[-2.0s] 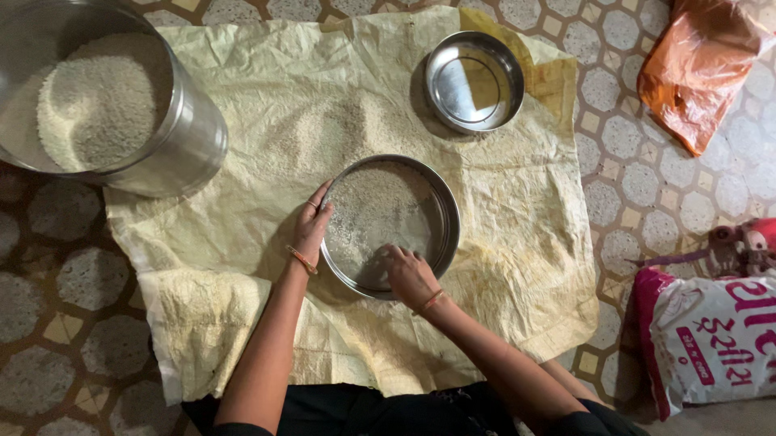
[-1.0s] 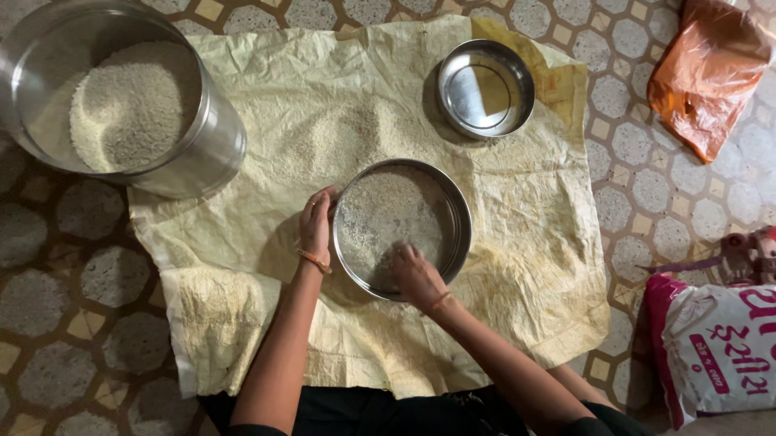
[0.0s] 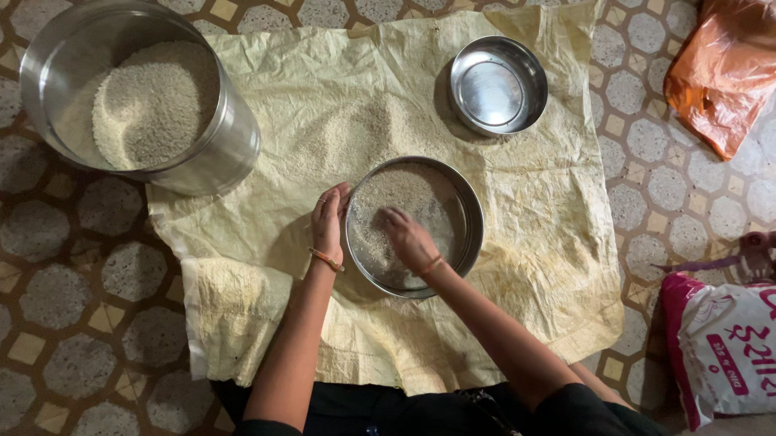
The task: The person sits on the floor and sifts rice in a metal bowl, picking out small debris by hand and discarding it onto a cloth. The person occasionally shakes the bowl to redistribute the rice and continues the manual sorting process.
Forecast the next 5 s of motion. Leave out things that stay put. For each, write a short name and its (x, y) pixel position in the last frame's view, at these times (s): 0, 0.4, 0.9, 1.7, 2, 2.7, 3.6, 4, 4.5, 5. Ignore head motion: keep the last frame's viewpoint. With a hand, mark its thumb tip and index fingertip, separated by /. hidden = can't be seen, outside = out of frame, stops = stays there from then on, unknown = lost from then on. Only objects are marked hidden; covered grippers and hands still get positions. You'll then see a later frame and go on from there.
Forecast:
left hand: (333, 192)/(343, 185) (333, 191)/(342, 183) (334, 189)/(345, 181) (340, 190)/(351, 185) (341, 191)/(351, 186) (342, 192)/(352, 187) (346, 195)/(354, 189) stops
right hand: (391, 230)/(375, 222) (378, 229)/(361, 218) (371, 216)/(356, 205) (388, 236)/(370, 227) (396, 256)/(382, 250) (432, 226)/(418, 206) (437, 238)/(430, 230) (440, 224)/(434, 217) (424, 223)/(418, 208) (406, 233)/(394, 229)

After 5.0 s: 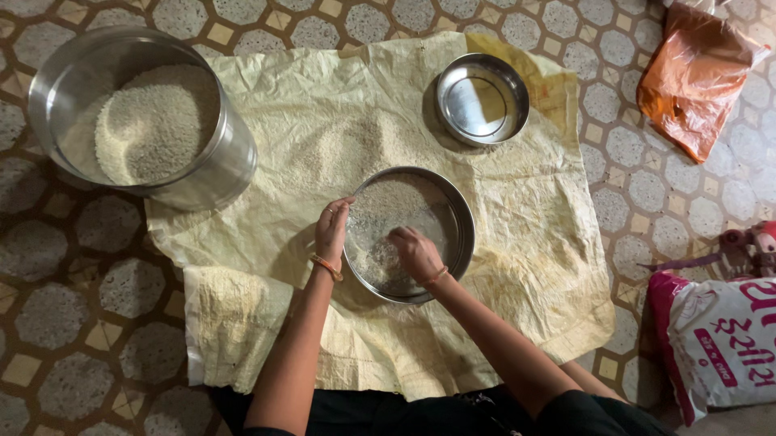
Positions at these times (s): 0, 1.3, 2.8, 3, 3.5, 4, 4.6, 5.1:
left hand: (344, 205)/(352, 200) (344, 204)/(352, 199) (355, 217)/(354, 196) (359, 216)/(358, 198) (354, 207)/(355, 197) stops
right hand: (401, 241)/(389, 237) (442, 230)/(444, 224) (412, 260)/(402, 247) (410, 257)/(398, 240) (399, 263)/(393, 256) (374, 240)/(375, 236) (390, 236)/(396, 234) (505, 216)/(495, 213)

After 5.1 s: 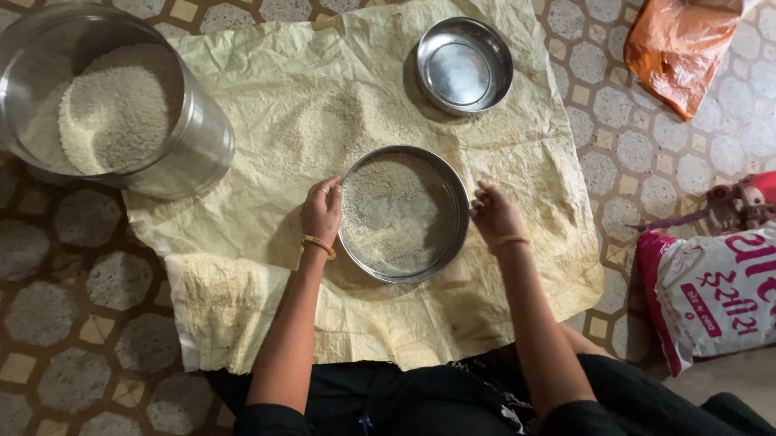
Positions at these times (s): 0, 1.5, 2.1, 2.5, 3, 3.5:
right hand: (491, 186)/(481, 183) (391, 208)/(386, 211) (435, 186)/(433, 192) (421, 199)/(414, 196) (408, 211)/(393, 215) (394, 223)/(380, 222)

